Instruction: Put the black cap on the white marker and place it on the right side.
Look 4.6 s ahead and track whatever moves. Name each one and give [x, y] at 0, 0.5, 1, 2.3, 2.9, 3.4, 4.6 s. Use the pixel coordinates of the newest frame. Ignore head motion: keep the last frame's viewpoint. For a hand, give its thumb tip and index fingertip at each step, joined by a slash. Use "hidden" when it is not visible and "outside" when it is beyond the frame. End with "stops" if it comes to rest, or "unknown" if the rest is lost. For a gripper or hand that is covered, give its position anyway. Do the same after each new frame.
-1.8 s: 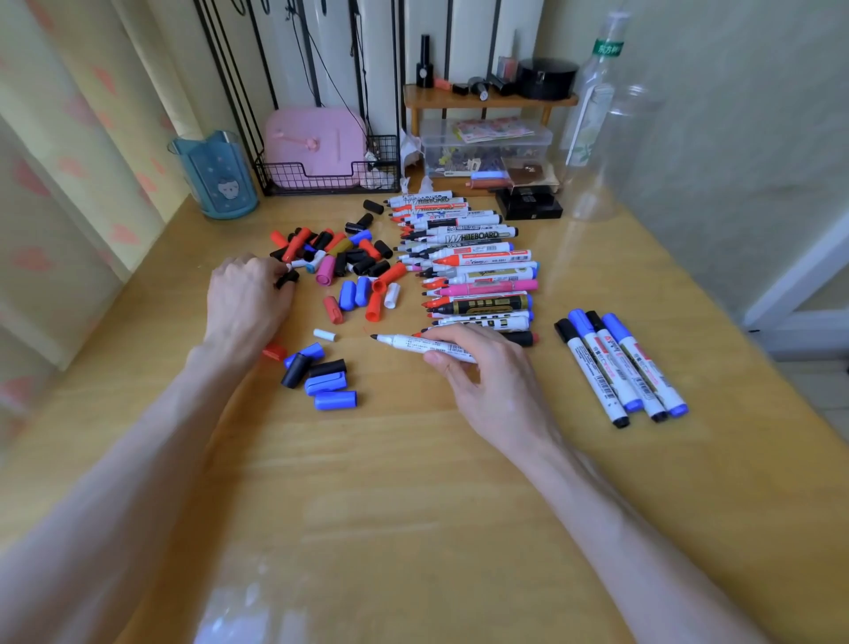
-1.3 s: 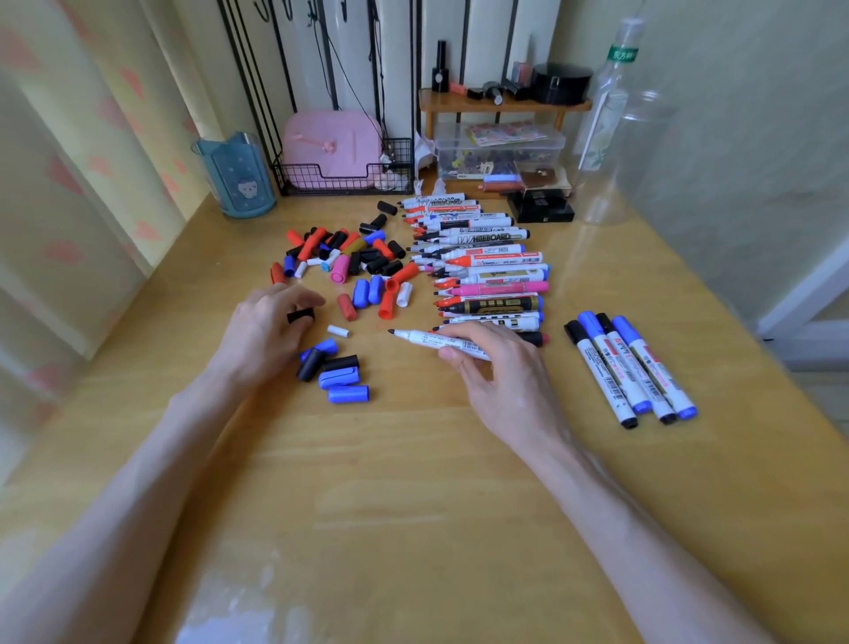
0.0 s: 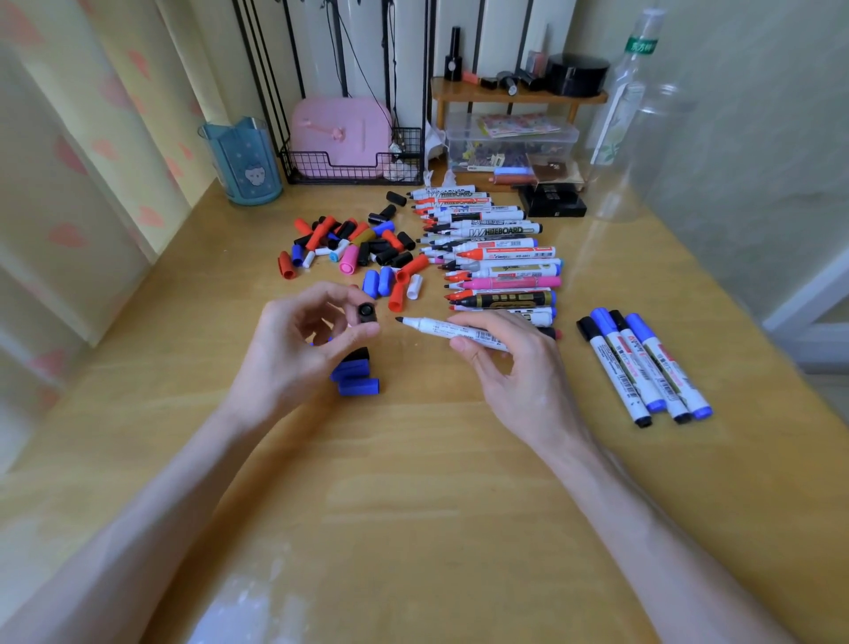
white marker with black tip: [456, 333] [450, 340] [443, 352] [465, 322] [455, 327] [484, 307] [444, 334]
short black cap: [366, 312] [375, 328] [384, 350] [309, 317] [307, 333] stops
left hand: [376, 329]/[369, 314] [373, 344]/[368, 323] [385, 356]/[392, 343] [308, 327]/[318, 316] [314, 307]/[316, 306] [368, 253]/[354, 240] [355, 353]/[354, 334]
right hand: [460, 336]/[457, 322] [453, 344]/[448, 328] [443, 357]/[438, 338] [475, 329]/[467, 306] [467, 333]/[461, 311] [490, 314]/[491, 297] [452, 341]/[446, 321]

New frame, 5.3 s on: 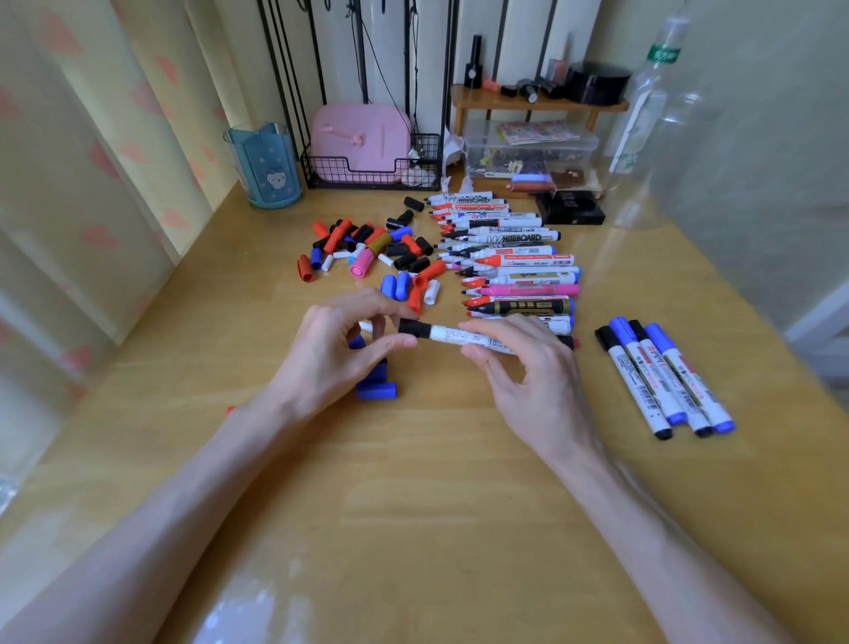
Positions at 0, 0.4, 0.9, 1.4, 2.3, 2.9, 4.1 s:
white marker with black tip: [470, 339] [462, 352] [457, 360] [449, 363] [480, 334] [513, 316] [466, 342]
short black cap: [414, 328] [410, 345] [409, 357] [403, 362] [293, 336] stops
left hand: [413, 341]/[409, 319] [411, 354]/[415, 342] [414, 360]/[417, 355] [401, 358]/[389, 365] [288, 309]/[306, 312] [421, 259]/[417, 256] [400, 352]/[407, 332]
right hand: [472, 345]/[469, 324] [469, 356]/[461, 339] [471, 363]/[458, 344] [463, 367]/[450, 346] [492, 342]/[484, 317] [518, 325]/[517, 300] [483, 347]/[472, 326]

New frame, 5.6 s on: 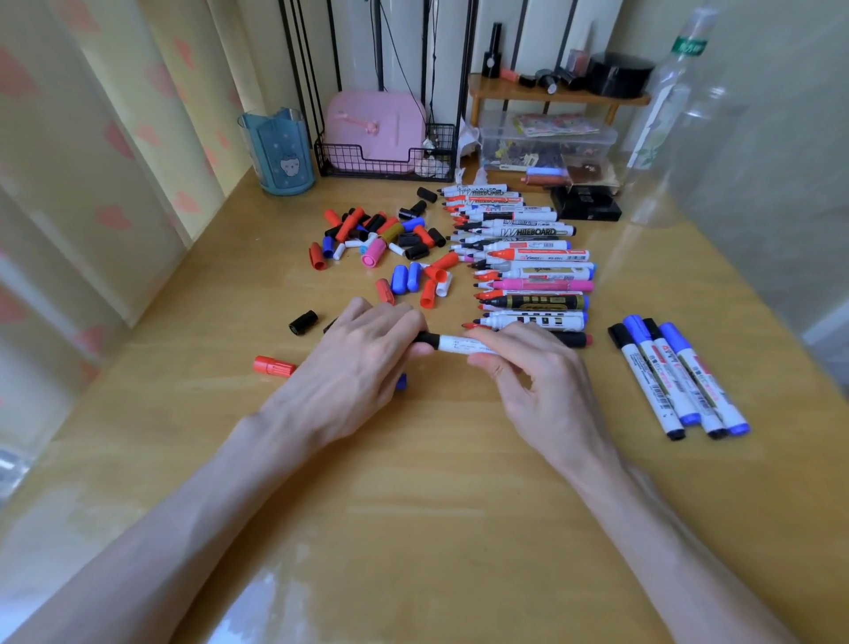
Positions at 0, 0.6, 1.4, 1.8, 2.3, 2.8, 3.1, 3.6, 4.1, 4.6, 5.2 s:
white marker with black tip: [470, 347] [469, 354] [478, 356] [477, 350] [492, 336] [502, 326] [522, 313] [541, 304] [522, 314] [488, 329] [475, 346]
short black cap: [427, 341] [432, 352] [429, 342] [432, 346] [351, 307] [354, 318] stops
black cap with clip: hidden hidden hidden hidden hidden hidden hidden hidden [419, 310] [413, 324] [426, 339]
left hand: [425, 335]/[409, 343] [431, 349]/[418, 357] [428, 340]/[419, 339] [425, 336]/[410, 347] [350, 313]/[355, 303] [359, 279]/[369, 278] [403, 254]/[406, 243] [418, 249]/[403, 241] [418, 324]/[424, 309] [409, 336]/[399, 324] [424, 348]/[428, 337]
right hand: [480, 350]/[474, 329] [492, 359]/[476, 340] [474, 357]/[462, 344] [485, 356]/[473, 338] [501, 347]/[493, 325] [504, 340]/[498, 316] [519, 327]/[516, 303] [530, 322]/[528, 299] [516, 327]/[513, 303] [493, 340]/[486, 316] [478, 354]/[473, 330]

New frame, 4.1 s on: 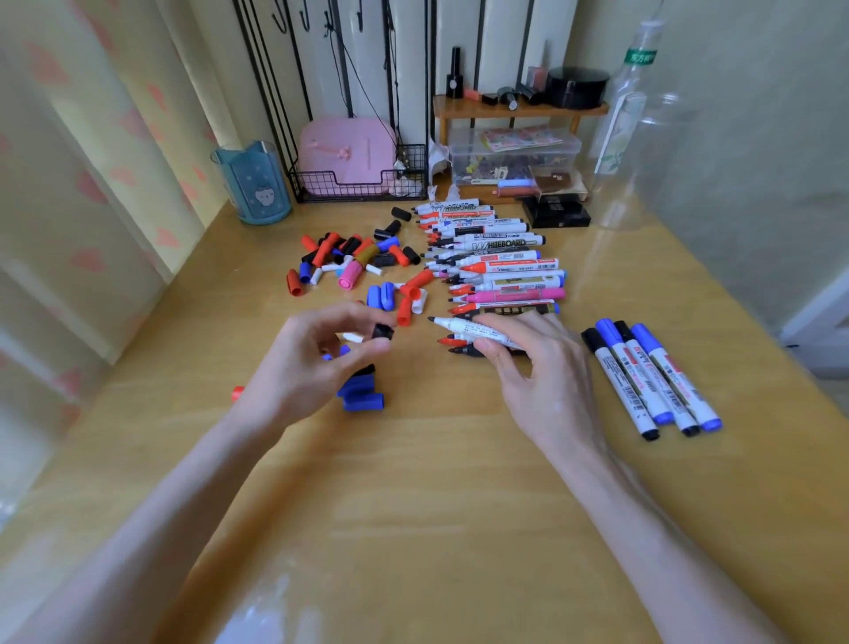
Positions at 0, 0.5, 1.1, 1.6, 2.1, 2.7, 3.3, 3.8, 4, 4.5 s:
white marker with black tip: [478, 331] [444, 347] [431, 365] [426, 371] [474, 371] [598, 361] [599, 393] stops
black cap with clip: [382, 332] [377, 347] [391, 360] [393, 366] [430, 342] [581, 341] [576, 341] stops
white marker with black squares: [505, 332] [505, 332] [505, 332] [505, 332] [505, 332] [505, 332] [499, 335] [463, 346] [457, 353] [449, 363]
blue cap: [363, 402] [363, 402] [363, 402] [363, 402] [363, 402] [363, 402] [363, 402] [358, 400] [368, 383] [384, 370]
left hand: [388, 344]/[393, 329] [379, 357]/[370, 346] [395, 368]/[400, 356] [398, 373]/[402, 383] [436, 365]/[430, 324] [442, 366]/[454, 342] [379, 346]/[396, 329] [371, 418]/[363, 390] [381, 394]/[372, 381] [396, 380]/[393, 365]
right hand: [486, 340]/[482, 317] [464, 355]/[456, 331] [449, 369]/[443, 346] [451, 371]/[446, 351] [460, 371]/[469, 358] [586, 360]/[596, 334] [509, 348]/[506, 326] [478, 354]/[470, 336] [474, 360]/[463, 345] [457, 371]/[449, 355]

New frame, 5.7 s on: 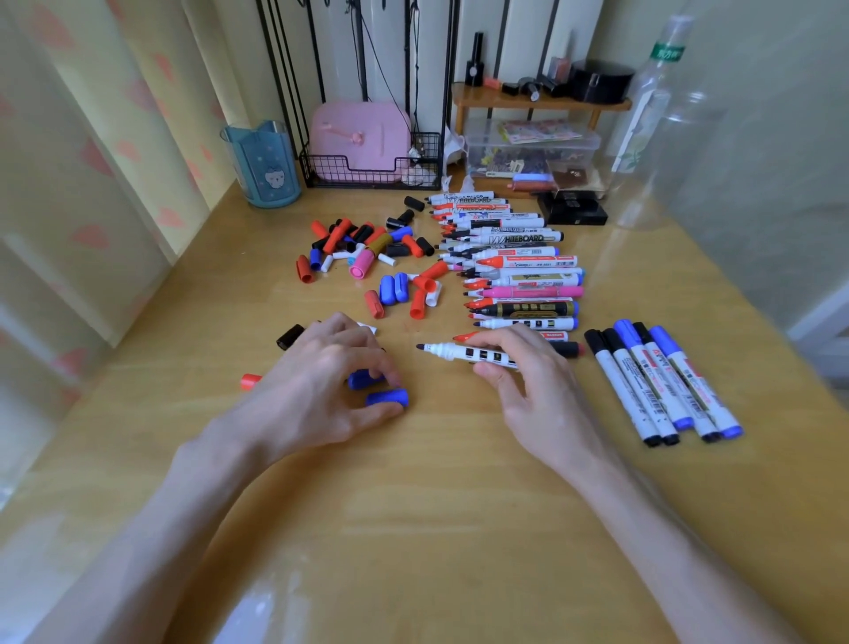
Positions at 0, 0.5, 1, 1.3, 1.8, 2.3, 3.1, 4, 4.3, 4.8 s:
white marker with black squares: [475, 355] [473, 357] [472, 356] [471, 354] [467, 363] [466, 356] [500, 373] [714, 371] [712, 373] [717, 385]
blue cap with clip: [365, 378] [377, 371] [374, 375] [381, 348] [406, 362] [413, 355] [455, 332] [686, 341] stops
left hand: [405, 406]/[399, 388] [378, 375]/[365, 357] [380, 381]/[370, 365] [390, 360]/[379, 344] [413, 369]/[409, 355] [416, 356]/[419, 349] [444, 352]/[440, 301] [545, 385]/[550, 357] [542, 388]/[544, 362] [490, 371]/[492, 347]
right hand: [484, 364]/[470, 346] [479, 365]/[467, 347] [480, 364]/[468, 346] [480, 363]/[468, 344] [467, 370]/[454, 350] [482, 363]/[468, 336] [476, 369]/[492, 362] [707, 353]/[704, 357] [706, 355]/[702, 357] [654, 341]/[661, 325]

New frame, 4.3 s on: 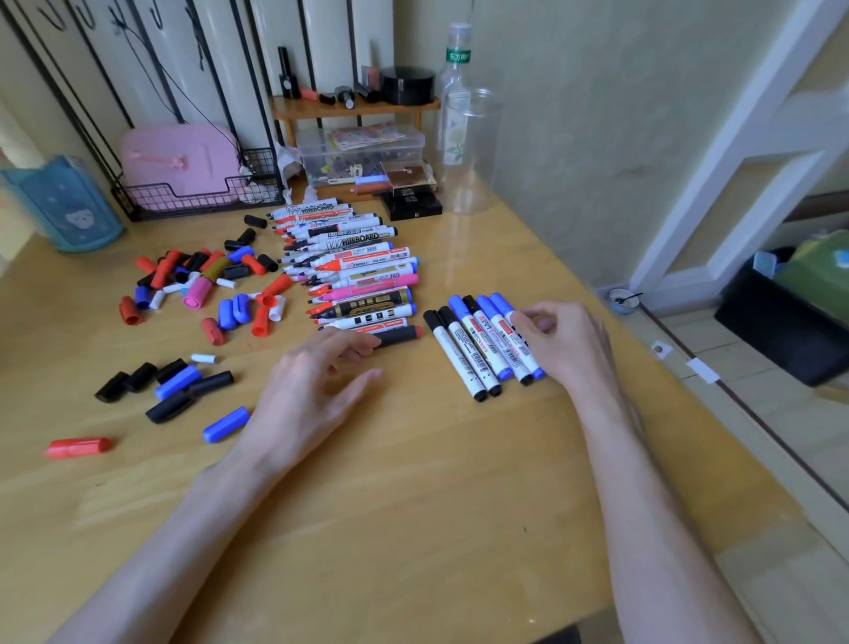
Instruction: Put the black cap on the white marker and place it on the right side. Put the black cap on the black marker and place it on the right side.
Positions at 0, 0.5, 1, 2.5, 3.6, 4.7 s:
black marker: [385, 337] [385, 337] [342, 346] [274, 362] [267, 370] [275, 360]
long black cap: [211, 384] hidden hidden [227, 377] [226, 382] [200, 385]
long matte black cap: [170, 406] [170, 406] [170, 406] hidden hidden [167, 385]
left hand: [377, 374]/[375, 350] [320, 371]/[319, 347] [206, 374]/[204, 354] [225, 388]/[225, 374] [212, 378]/[225, 375] [172, 399]/[156, 385]
right hand: [518, 311]/[519, 313] [471, 308]/[477, 294] [342, 354]/[347, 343] [290, 366]/[293, 356] [288, 374]/[281, 357] [295, 365]/[289, 341]

